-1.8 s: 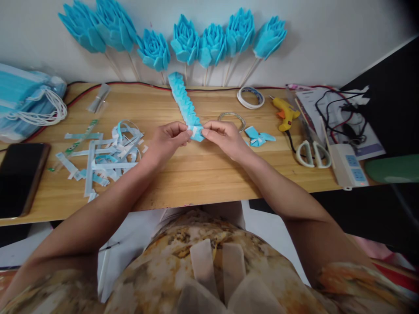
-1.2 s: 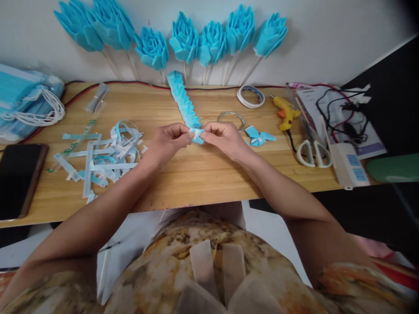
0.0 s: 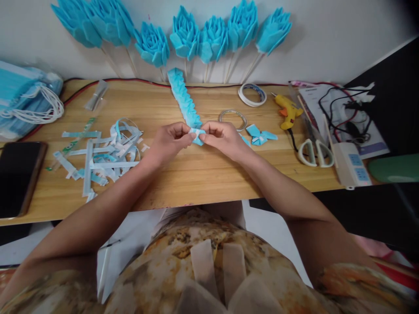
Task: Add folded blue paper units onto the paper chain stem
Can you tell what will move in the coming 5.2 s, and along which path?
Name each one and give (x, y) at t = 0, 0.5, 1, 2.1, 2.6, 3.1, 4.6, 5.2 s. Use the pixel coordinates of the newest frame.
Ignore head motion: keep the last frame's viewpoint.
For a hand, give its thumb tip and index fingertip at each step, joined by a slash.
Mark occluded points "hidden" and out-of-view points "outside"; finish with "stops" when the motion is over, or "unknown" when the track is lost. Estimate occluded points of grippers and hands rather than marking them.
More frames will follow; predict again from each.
right hand: (198, 136)/(203, 140) (202, 131)/(201, 138) (200, 136)/(199, 139) (200, 134)/(202, 139) (200, 134)/(202, 139) (202, 134)/(199, 140) (207, 125)/(200, 127) (201, 133)/(195, 117)

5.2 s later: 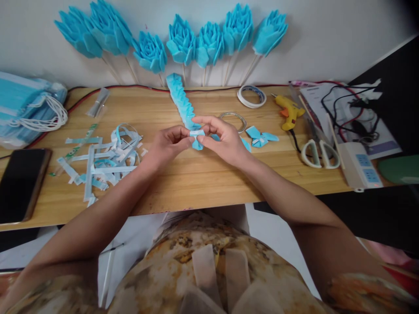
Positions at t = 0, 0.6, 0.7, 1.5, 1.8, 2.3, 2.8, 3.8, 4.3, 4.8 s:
folded blue paper unit: (197, 140) (193, 135) (193, 135) (194, 134) (194, 135) (195, 135) (195, 138) (200, 125) (195, 128) (192, 140)
left hand: (197, 139)/(193, 143) (189, 134)/(185, 139) (188, 132)/(186, 140) (187, 132)/(187, 137) (189, 136)/(194, 138) (192, 138)/(194, 140) (191, 139)/(193, 144) (122, 120)/(123, 126) (130, 140)/(124, 126) (188, 132)/(188, 139)
right hand: (199, 137)/(192, 121) (199, 133)/(199, 138) (199, 134)/(199, 138) (202, 134)/(201, 138) (200, 136)/(199, 141) (200, 139)/(199, 144) (200, 140)/(201, 145) (205, 125)/(207, 129) (202, 130)/(203, 134) (198, 138)/(198, 141)

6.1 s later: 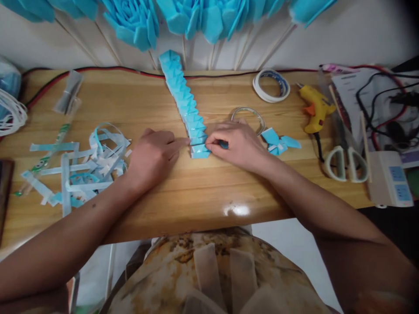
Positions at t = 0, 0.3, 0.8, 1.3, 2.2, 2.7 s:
folded blue paper unit: (199, 147) (198, 144) (198, 143) (198, 143) (204, 152) (215, 197)
left hand: (179, 147)/(186, 145) (179, 147)/(188, 143) (180, 150)/(191, 150) (185, 149)/(188, 151) (187, 152)/(191, 149) (201, 227)/(202, 200)
right hand: (208, 144)/(209, 150) (208, 140)/(209, 145) (208, 139)/(209, 144) (209, 139)/(208, 144) (213, 152)/(197, 149) (234, 245)/(218, 243)

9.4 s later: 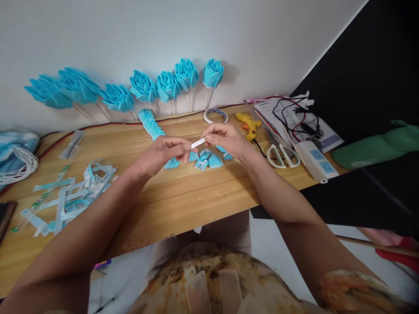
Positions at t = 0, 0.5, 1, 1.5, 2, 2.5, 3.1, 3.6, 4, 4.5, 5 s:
thin white tape roll: (198, 147) (197, 149) (197, 149) (195, 149) (195, 148) (194, 147) (193, 149) (192, 146) (188, 145) (184, 145) (183, 144)
left hand: (192, 147)/(193, 155) (193, 148)/(194, 154) (193, 147)/(193, 154) (189, 149)/(192, 153) (191, 150)/(192, 156) (189, 150)/(191, 153) (193, 153)/(192, 155) (196, 153)/(192, 155) (192, 156)/(189, 154) (186, 152)/(186, 156) (189, 156)/(185, 157)
right hand: (204, 138)/(203, 140) (199, 142)/(199, 143) (199, 143)/(198, 144) (199, 143)/(199, 144) (199, 145)/(198, 145) (198, 145)/(198, 145) (198, 147)/(197, 146) (198, 147)/(196, 145) (198, 148)/(194, 146) (196, 151)/(192, 150) (195, 151)/(192, 152)

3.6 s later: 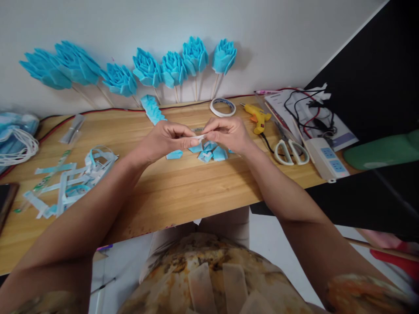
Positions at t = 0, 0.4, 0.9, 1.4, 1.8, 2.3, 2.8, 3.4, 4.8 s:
thin white tape roll: (198, 135) (194, 133) (190, 133) (189, 133) (207, 108) (222, 107) stops
folded blue paper unit: (228, 140) (228, 140) (228, 140) (228, 140) (228, 140) (228, 140) (228, 140) (230, 143) (184, 141)
left hand: (201, 143)/(197, 145) (197, 146)/(194, 144) (191, 142)/(190, 147) (194, 146)/(189, 147) (195, 135)/(198, 123) (183, 115)/(189, 110) (185, 120)/(191, 117) (184, 118)/(191, 119) (184, 141)/(180, 145)
right hand: (204, 137)/(202, 135) (205, 138)/(200, 136) (201, 141)/(198, 140) (200, 141)/(197, 143) (209, 123)/(206, 123) (227, 107)/(223, 106) (220, 112)/(219, 111) (232, 137)/(230, 139) (190, 125)/(184, 127)

